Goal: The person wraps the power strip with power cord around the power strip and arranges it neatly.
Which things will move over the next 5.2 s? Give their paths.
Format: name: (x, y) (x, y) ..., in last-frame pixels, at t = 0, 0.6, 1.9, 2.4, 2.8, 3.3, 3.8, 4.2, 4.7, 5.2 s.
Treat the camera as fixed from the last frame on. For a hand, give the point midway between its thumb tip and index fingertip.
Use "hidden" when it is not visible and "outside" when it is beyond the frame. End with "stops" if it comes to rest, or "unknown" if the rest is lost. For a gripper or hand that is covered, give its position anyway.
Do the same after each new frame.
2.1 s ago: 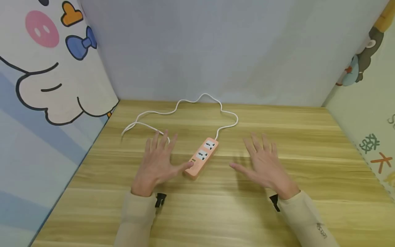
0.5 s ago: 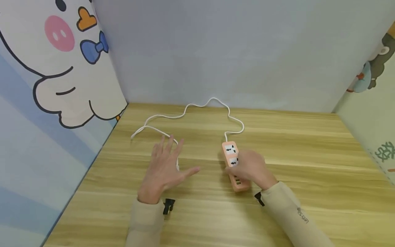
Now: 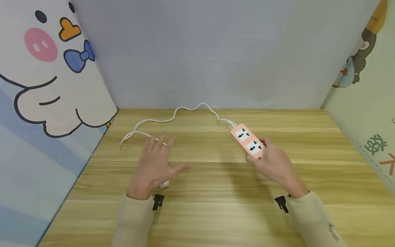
pink power strip with white cord: (250, 143) (262, 139) (283, 113) (275, 113) (254, 128) (236, 153) (233, 161) (249, 156) (265, 122) (257, 125)
left hand: (180, 148) (186, 134) (211, 135) (207, 132) (210, 138) (206, 133) (197, 126) (199, 127) (224, 148) (227, 155)
right hand: (246, 148) (259, 143) (276, 122) (270, 121) (254, 132) (238, 156) (233, 162) (241, 159) (257, 131) (254, 131)

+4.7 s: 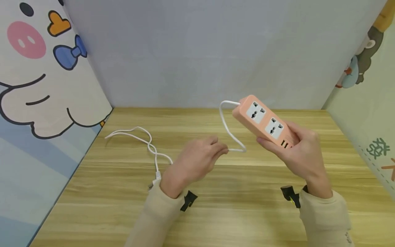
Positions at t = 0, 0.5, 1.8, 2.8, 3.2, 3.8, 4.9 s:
pink power strip with white cord: (267, 124) (259, 128) (241, 151) (240, 162) (245, 159) (247, 147) (254, 128)
left hand: (224, 151) (228, 159) (207, 139) (202, 131) (207, 133) (213, 136) (222, 141)
right hand: (259, 134) (255, 133) (239, 157) (235, 165) (238, 164) (239, 153) (246, 136)

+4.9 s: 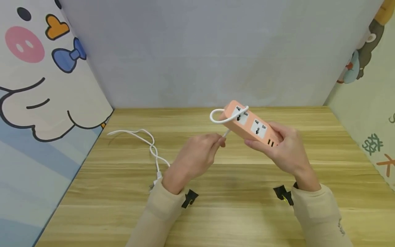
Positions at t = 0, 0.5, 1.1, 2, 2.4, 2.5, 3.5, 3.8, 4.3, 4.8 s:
pink power strip with white cord: (253, 127) (252, 126) (254, 124) (259, 121) (253, 128) (251, 129) (235, 145) (232, 152) (229, 163) (229, 172)
left hand: (221, 141) (217, 144) (212, 144) (206, 144) (209, 141) (209, 141) (203, 140) (203, 142) (205, 140) (208, 140)
right hand: (246, 135) (246, 135) (248, 134) (254, 134) (248, 140) (246, 140) (235, 154) (235, 161) (235, 172) (232, 179)

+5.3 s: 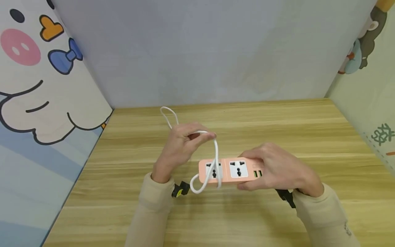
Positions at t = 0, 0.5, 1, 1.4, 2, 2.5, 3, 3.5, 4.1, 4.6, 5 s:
pink power strip with white cord: (232, 170) (233, 167) (240, 153) (250, 133) (251, 124) (251, 125) (254, 122) (254, 122) (255, 121) (256, 122) (244, 131)
left hand: (211, 137) (215, 138) (216, 138) (222, 132) (219, 146) (218, 146) (216, 145) (209, 144) (204, 147) (205, 145) (206, 140)
right hand: (233, 177) (234, 173) (238, 163) (244, 141) (246, 136) (246, 136) (248, 134) (247, 134) (250, 133) (250, 135) (241, 143)

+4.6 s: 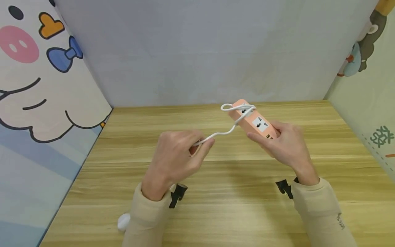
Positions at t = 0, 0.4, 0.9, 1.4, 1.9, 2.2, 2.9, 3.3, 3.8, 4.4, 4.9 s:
pink power strip with white cord: (256, 123) (244, 132) (236, 142) (229, 152) (227, 164) (229, 166) (233, 165) (233, 168) (237, 161) (241, 156) (245, 152)
left hand: (204, 145) (205, 140) (205, 137) (204, 135) (204, 134) (208, 135) (215, 136) (217, 139) (223, 137) (224, 139) (228, 144)
right hand: (250, 136) (241, 143) (232, 150) (230, 163) (230, 172) (233, 174) (234, 172) (235, 172) (235, 167) (240, 163) (244, 159)

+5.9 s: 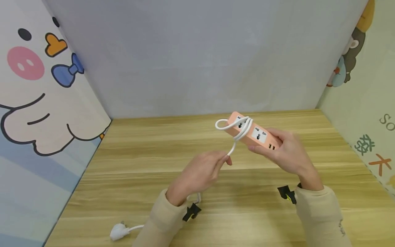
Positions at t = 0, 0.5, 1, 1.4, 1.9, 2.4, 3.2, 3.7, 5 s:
left hand: (225, 159) (220, 158) (219, 157) (218, 157) (215, 157) (214, 155) (207, 151) (200, 157) (204, 146)
right hand: (248, 140) (242, 144) (241, 145) (243, 143) (242, 144) (242, 144) (246, 142) (245, 143) (243, 146)

